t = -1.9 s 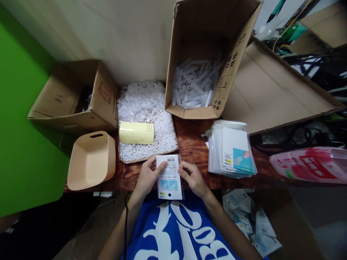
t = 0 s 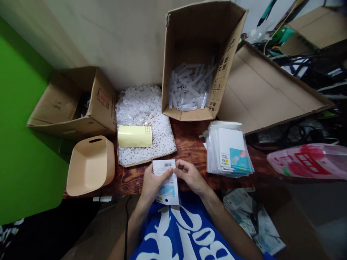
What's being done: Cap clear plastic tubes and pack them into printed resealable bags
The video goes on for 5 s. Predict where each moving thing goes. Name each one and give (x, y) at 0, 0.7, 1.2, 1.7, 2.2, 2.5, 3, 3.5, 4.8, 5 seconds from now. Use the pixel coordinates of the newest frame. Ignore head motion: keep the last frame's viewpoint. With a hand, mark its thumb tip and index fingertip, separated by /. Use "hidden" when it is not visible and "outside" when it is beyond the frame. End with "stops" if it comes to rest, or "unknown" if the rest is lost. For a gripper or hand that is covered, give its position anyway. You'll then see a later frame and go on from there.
printed resealable bag: (166, 183) (179, 178) (176, 178) (172, 175) (174, 180) (177, 188) hidden hidden hidden hidden
left hand: (172, 168)/(166, 166) (157, 166)/(164, 166) (165, 166)/(167, 166) (166, 163)/(164, 161) (171, 172)/(168, 169) (168, 174)/(170, 172) (159, 156)/(165, 153) (152, 150)/(155, 149) (164, 143)/(159, 148) (165, 142)/(159, 147)
right hand: (173, 168)/(174, 172) (185, 161)/(188, 165) (185, 162)/(187, 167) (181, 163)/(182, 165) (171, 168)/(175, 162) (185, 165)/(177, 166) unknown

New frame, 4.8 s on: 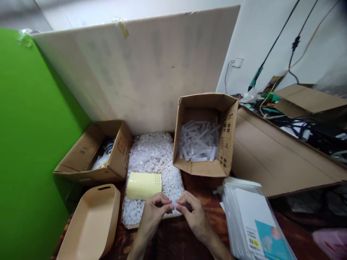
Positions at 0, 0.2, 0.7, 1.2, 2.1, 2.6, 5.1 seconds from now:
printed resealable bag: (260, 224) (260, 224) (260, 224) (260, 224) (260, 224) (260, 224) (197, 229)
clear plastic tube: (179, 207) (180, 206) (181, 203) (188, 203) (190, 204) (191, 204) hidden
small white tube cap: hidden hidden hidden hidden (161, 170) (178, 203) hidden
left hand: (175, 204)/(169, 210) (176, 204)/(169, 209) (179, 205)/(172, 207) (156, 174)/(155, 173) (162, 172)/(162, 170) (174, 203)/(177, 199) (195, 223)/(189, 208)
right hand: (175, 204)/(180, 210) (177, 203)/(180, 209) (178, 202)/(181, 209) (181, 203)/(181, 206) (200, 201)/(189, 197) (185, 204)/(185, 204) (210, 202)/(210, 195)

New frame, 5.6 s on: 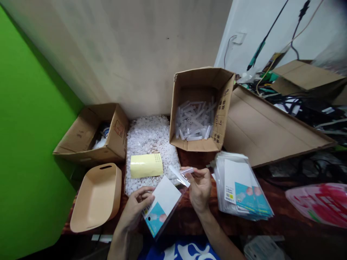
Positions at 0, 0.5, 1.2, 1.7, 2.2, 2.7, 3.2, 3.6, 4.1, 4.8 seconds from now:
printed resealable bag: (162, 206) (162, 203) (170, 209) (171, 210) (172, 215) stops
clear plastic tube: (187, 171) (186, 179) (167, 195) (171, 201) (168, 206) (168, 206) (168, 206) hidden hidden hidden
clear plastic tube: hidden hidden hidden hidden (181, 130) (173, 164) (171, 171) (176, 177) (178, 177) (179, 177)
yellow sticker sheet: (146, 165) (146, 165) (146, 165) (146, 165) (146, 165) (144, 165) (148, 173) (153, 174) (160, 174) (164, 176)
white adhesive backing strip: (179, 176) (179, 182) (191, 184) (189, 193) (185, 190) hidden hidden hidden hidden hidden
left hand: (155, 196)/(154, 191) (156, 195)/(154, 187) (162, 193)/(165, 192) (164, 202)/(169, 199) (144, 182)/(147, 179) (152, 163)/(153, 160) (154, 174)/(155, 168) (161, 177)/(163, 175) (162, 175)/(163, 175) (164, 174)/(165, 176)
right hand: (186, 173)/(194, 174) (185, 182)/(196, 183) (185, 190)/(177, 193) (187, 142)/(183, 141) (180, 132)/(179, 132) (170, 167)/(169, 164) (159, 170)/(160, 174) (163, 174)/(167, 181) (166, 174)/(169, 181) (169, 175)/(175, 183)

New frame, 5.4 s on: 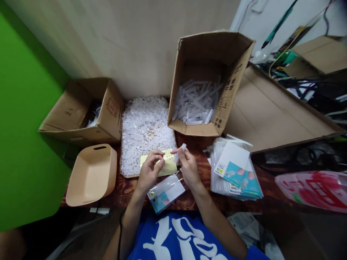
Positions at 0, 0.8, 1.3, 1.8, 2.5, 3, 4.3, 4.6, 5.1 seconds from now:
clear plastic tube: (180, 152) (173, 157) (172, 160) (178, 155) (175, 155) (172, 158) (180, 158) (174, 160) (178, 163)
small white tube cap: hidden hidden hidden hidden (159, 146) (165, 155) hidden hidden hidden
small white tube cap: hidden hidden hidden hidden hidden hidden (144, 134) (162, 155) (167, 161)
left hand: (163, 159)/(163, 163) (169, 160)/(169, 161) (171, 161)/(170, 158) (161, 147)/(164, 146) (159, 147)/(159, 144) (164, 155)/(162, 153) (146, 136)/(148, 134) (160, 151)/(161, 152) (168, 160)/(168, 159)
right hand: (180, 149)/(174, 155) (176, 151)/(173, 156) (172, 151)/(172, 156) (178, 150)/(174, 153) (170, 156)/(168, 149) (167, 160)/(166, 156) (175, 159)/(174, 157) (169, 161)/(169, 159) (173, 163)/(176, 161)

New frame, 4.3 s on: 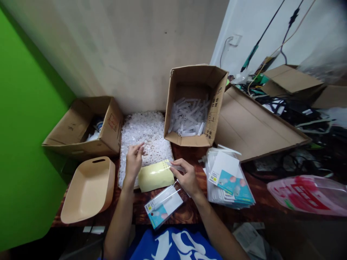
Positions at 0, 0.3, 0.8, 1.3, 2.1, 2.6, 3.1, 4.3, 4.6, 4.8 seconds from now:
printed resealable bag: (164, 207) (164, 207) (164, 207) (164, 207) (161, 209) (162, 209) (156, 189) (176, 204) (178, 203) (173, 184)
clear plastic tube: (176, 167) (170, 170) (174, 172) (175, 180) (192, 175) (175, 192) hidden hidden hidden hidden
small white tube cap: (143, 146) (159, 165) (164, 171) (167, 179) hidden hidden hidden hidden hidden hidden
white adhesive backing strip: hidden hidden hidden hidden (180, 197) (178, 182) hidden (73, 119) hidden hidden
left hand: (144, 148)/(146, 146) (157, 161)/(159, 162) (165, 170)/(165, 169) (166, 175)/(165, 189) (157, 207)/(156, 200) (159, 206)/(160, 198) (157, 188)/(156, 183) (69, 115)/(86, 119) (91, 119)/(94, 122) (156, 167)/(157, 162)
right hand: (171, 168)/(170, 166) (166, 171)/(166, 169) (170, 172)/(173, 171) (170, 181)/(173, 180) (193, 177)/(191, 170) (177, 191)/(172, 195) unknown

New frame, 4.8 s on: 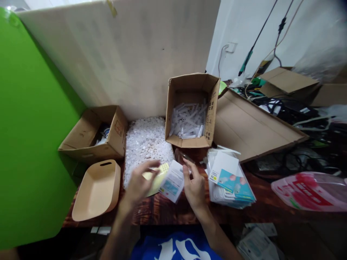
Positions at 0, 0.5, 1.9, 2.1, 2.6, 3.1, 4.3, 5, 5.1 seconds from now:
printed resealable bag: (173, 181) (166, 177) (177, 197) (177, 197) (177, 196) (177, 197) (181, 199) stops
left hand: (156, 164)/(158, 161) (163, 176)/(164, 171) (172, 216)/(172, 220) (171, 216)/(171, 219) (171, 215)/(170, 217) (172, 212)/(170, 218) (180, 208)/(178, 210) (173, 203)/(171, 211) (172, 201)/(172, 211)
right hand: (184, 167)/(182, 160) (175, 172)/(173, 172) (189, 211)/(192, 218) (189, 209)/(192, 218) (189, 207)/(193, 218) (189, 205)/(193, 218) (193, 205)/(196, 219) (188, 199)/(192, 210) (188, 198)/(192, 209)

